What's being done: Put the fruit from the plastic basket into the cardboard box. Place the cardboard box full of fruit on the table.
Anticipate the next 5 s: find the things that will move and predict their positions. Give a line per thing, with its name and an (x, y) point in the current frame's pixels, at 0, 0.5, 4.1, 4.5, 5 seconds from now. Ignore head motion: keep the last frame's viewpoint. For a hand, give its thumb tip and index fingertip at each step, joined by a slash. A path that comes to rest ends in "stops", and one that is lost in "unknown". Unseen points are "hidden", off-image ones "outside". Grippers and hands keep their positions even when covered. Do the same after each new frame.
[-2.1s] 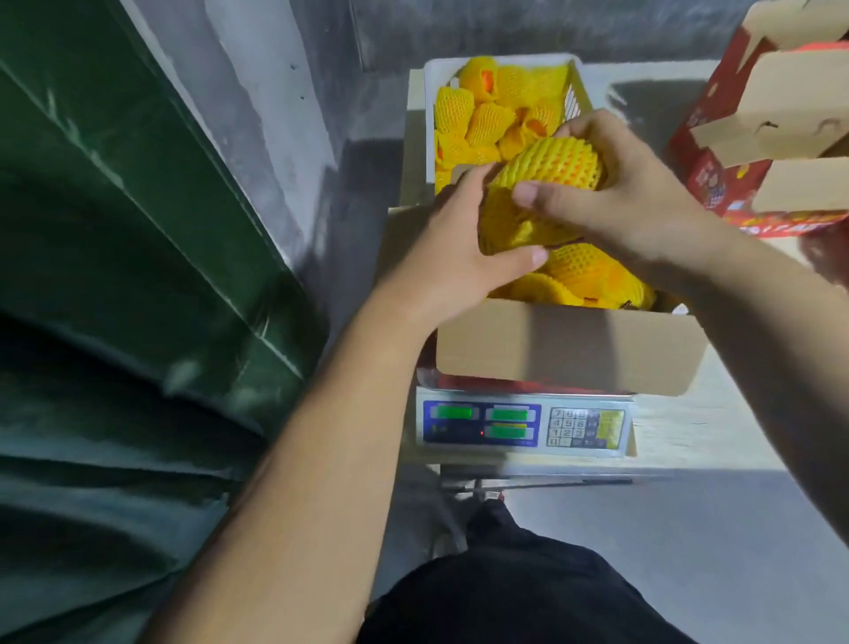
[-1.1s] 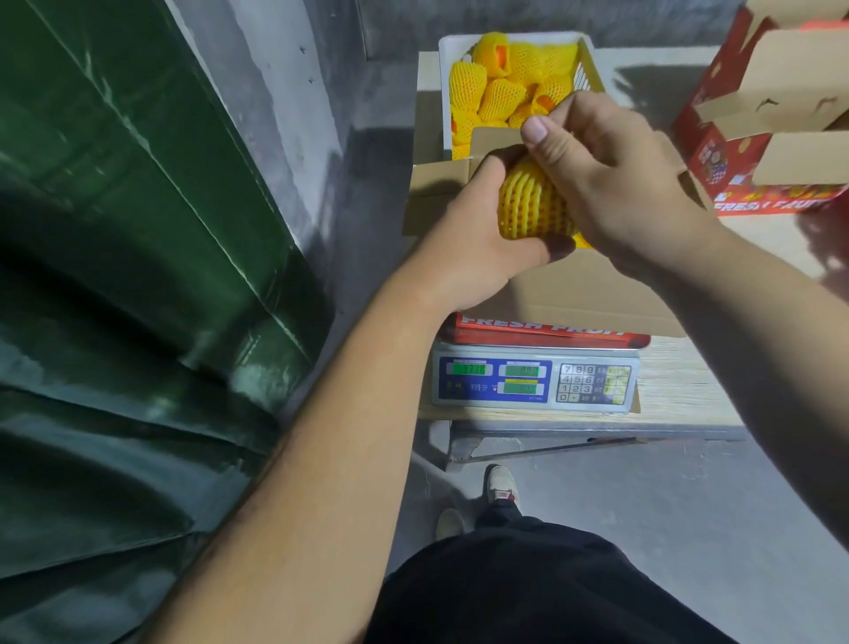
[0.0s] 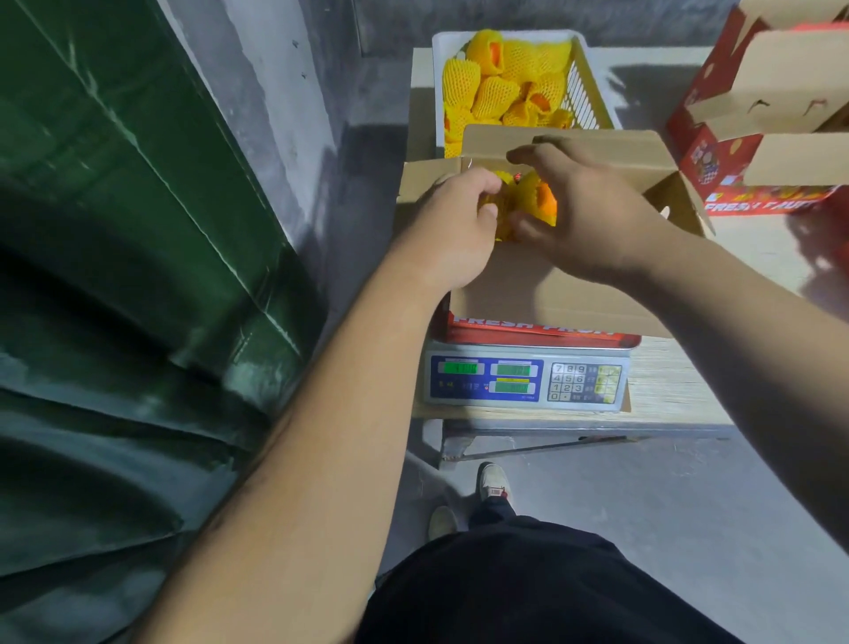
red cardboard fruit box: (554, 239) (554, 239) outside outside outside
red cardboard fruit box: (767, 120) (767, 120) (767, 120) (767, 120) (778, 133)
left hand: (488, 201)/(499, 182) (480, 216)/(492, 200) outside outside (764, 170)/(764, 149)
right hand: (514, 219)/(514, 159) (497, 237)/(494, 182) unknown

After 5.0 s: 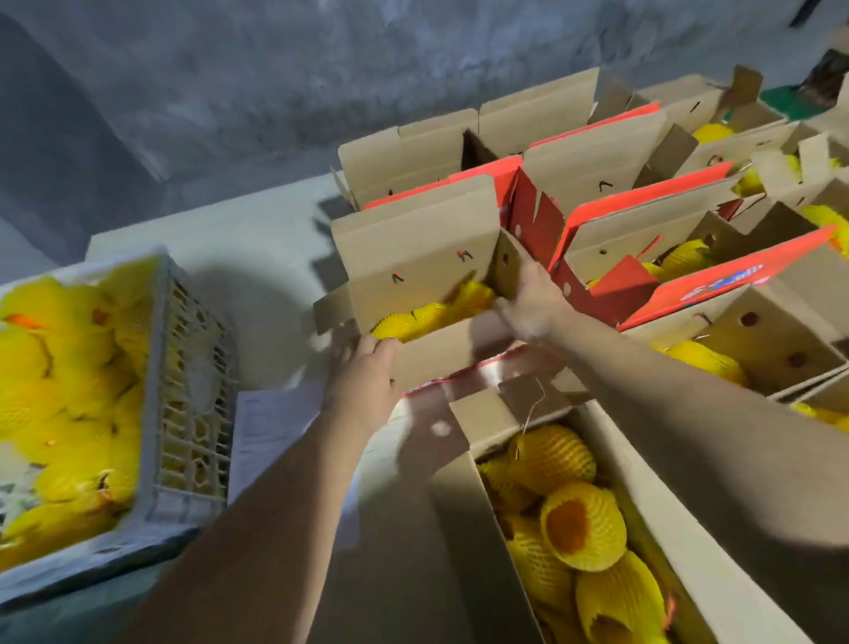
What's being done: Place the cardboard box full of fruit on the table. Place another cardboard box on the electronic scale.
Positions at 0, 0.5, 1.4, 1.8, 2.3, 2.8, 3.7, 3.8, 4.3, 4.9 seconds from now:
red cardboard fruit box: (431, 299) (412, 370) (181, 501) outside outside outside outside outside outside outside
left hand: (395, 382)/(394, 347) (415, 481)/(398, 455) outside outside outside outside outside outside outside outside
right hand: (495, 302)/(513, 260) (505, 325)/(507, 308) (384, 350)/(360, 375) (192, 630)/(48, 633) outside outside outside outside outside outside

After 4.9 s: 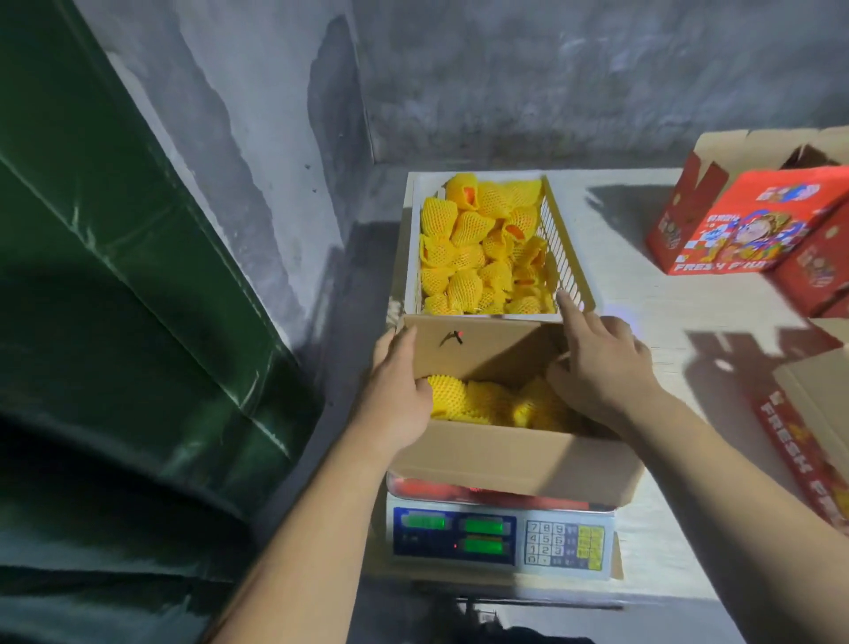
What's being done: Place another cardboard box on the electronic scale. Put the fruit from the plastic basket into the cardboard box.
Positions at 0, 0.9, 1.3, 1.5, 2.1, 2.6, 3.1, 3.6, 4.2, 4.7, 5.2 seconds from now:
fruit in yellow foam net: hidden hidden (512, 294) (507, 290) (477, 287) (475, 302) (494, 250) (481, 388) stops
fruit in yellow foam net: hidden hidden hidden hidden (475, 265) (457, 287) (533, 236) (548, 352) (474, 407) (443, 449) (417, 450)
left hand: (424, 377)/(414, 319) (500, 290)/(502, 294) (508, 305)/(504, 304) (513, 309)/(489, 277) (489, 287)/(463, 259) (481, 301)/(469, 261) (528, 230)/(487, 195) (467, 353)/(446, 281) (436, 442)/(422, 390) (423, 513)/(410, 428) (384, 520)/(371, 433)
right hand: (564, 363)/(563, 301) (500, 291)/(492, 295) (535, 332)/(523, 300) (498, 292)/(504, 284) (481, 254)/(470, 283) (466, 317)/(457, 286) (509, 261)/(513, 228) (516, 363)/(532, 319) (457, 429)/(480, 380) (458, 468)/(473, 461) (426, 480)/(420, 453)

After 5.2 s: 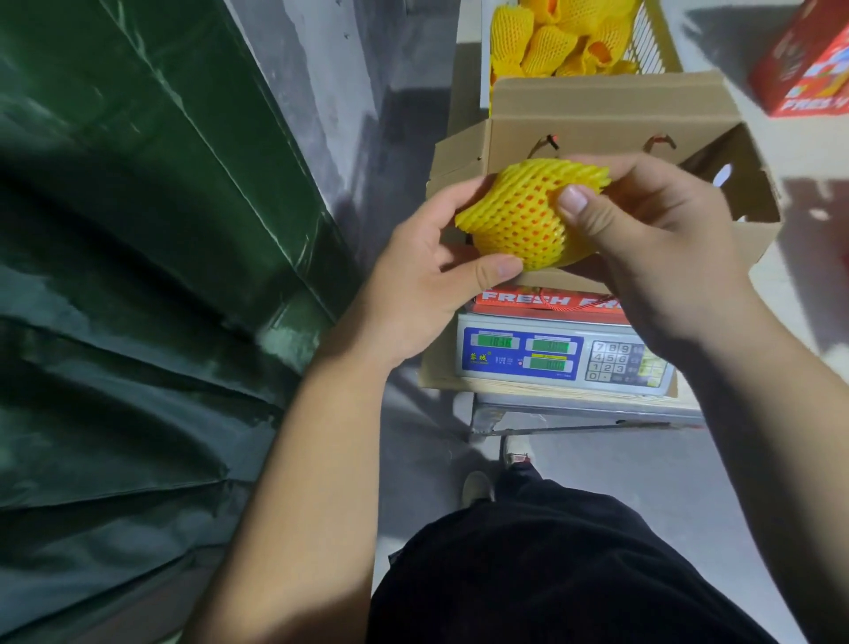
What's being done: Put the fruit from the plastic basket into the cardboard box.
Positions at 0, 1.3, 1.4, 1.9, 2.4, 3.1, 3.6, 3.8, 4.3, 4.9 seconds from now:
fruit in yellow foam net: (531, 212) (622, 208) stops
fruit in yellow foam net: hidden hidden hidden hidden hidden hidden (582, 146) (575, 128) (558, 132) (611, 26)
fruit in yellow foam net: hidden hidden hidden hidden hidden hidden hidden hidden (571, 155) (618, 62)
left hand: (513, 252)/(491, 183) (507, 236)/(508, 202) (508, 232)/(511, 200) (514, 209)/(526, 184) (578, 110)/(595, 106) (613, 118)/(602, 125) (575, 162)/(557, 153) (606, 134)/(562, 104) (578, 140)/(549, 100) (650, 40)/outside
right hand: (570, 195)/(559, 178) (637, 169)/(685, 121) (638, 161)/(680, 106) (597, 204)/(598, 162) (616, 137)/(612, 100) (593, 156)/(579, 144) (590, 173)/(602, 180) (572, 83)/(561, 128) (584, 184)/(565, 158) (597, 90)/(603, 62)

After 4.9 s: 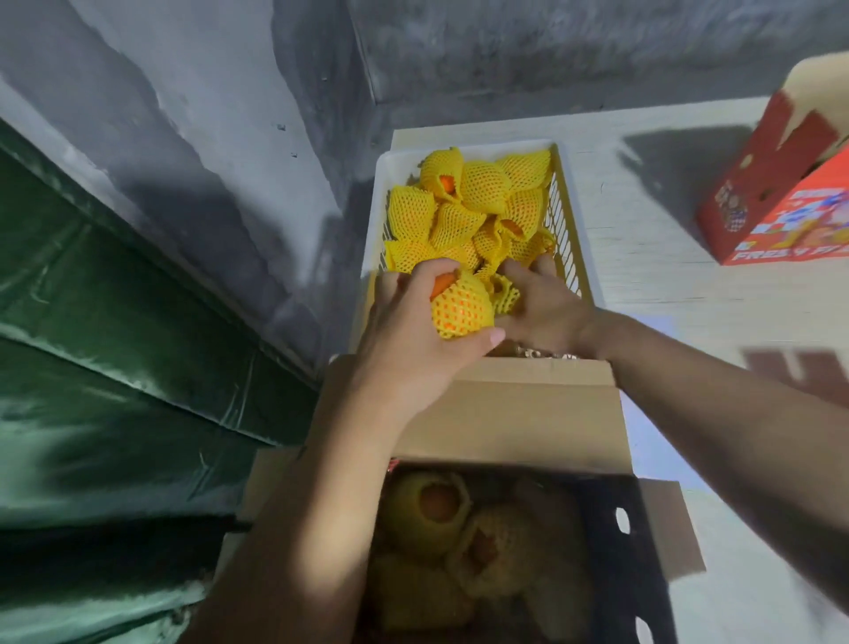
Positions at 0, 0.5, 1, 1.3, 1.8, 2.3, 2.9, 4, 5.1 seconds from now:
fruit in yellow foam net: (459, 305) (287, 561) outside hidden hidden hidden hidden hidden hidden
fruit in yellow foam net: (501, 292) (618, 353) (474, 556) (434, 594) (497, 504) (557, 514) stops
fruit in yellow foam net: (488, 283) (488, 283) (488, 283) (488, 283) (488, 283) (488, 283) (488, 283) (488, 283) (483, 307)
left hand: (504, 332)/(456, 260) (365, 615)/(257, 479) outside outside outside outside (316, 600)/(344, 561) (494, 346)/(486, 352) (461, 321)/(430, 303)
right hand: (478, 328)/(490, 281) (546, 419)/(550, 410) outside outside outside/(426, 639) outside/(424, 572) (383, 594)/(383, 505) (481, 362)/(462, 329) (497, 329)/(481, 293)

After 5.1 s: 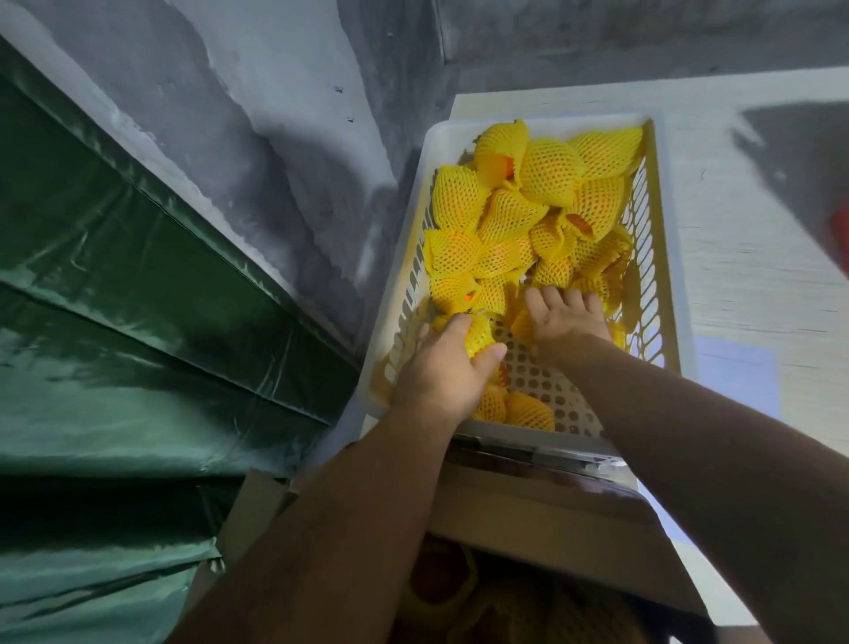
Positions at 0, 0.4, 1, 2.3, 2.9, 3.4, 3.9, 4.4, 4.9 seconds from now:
fruit in yellow foam net: (474, 335) (493, 339) (424, 437) hidden hidden hidden hidden hidden outside
fruit in yellow foam net: (531, 319) (529, 325) outside outside outside outside outside outside outside
left hand: (499, 342)/(466, 313) (517, 350)/(485, 312) outside/(313, 502) outside outside outside outside outside outside
right hand: (546, 344)/(532, 299) (514, 368)/(503, 305) (481, 622)/(535, 546) outside unknown

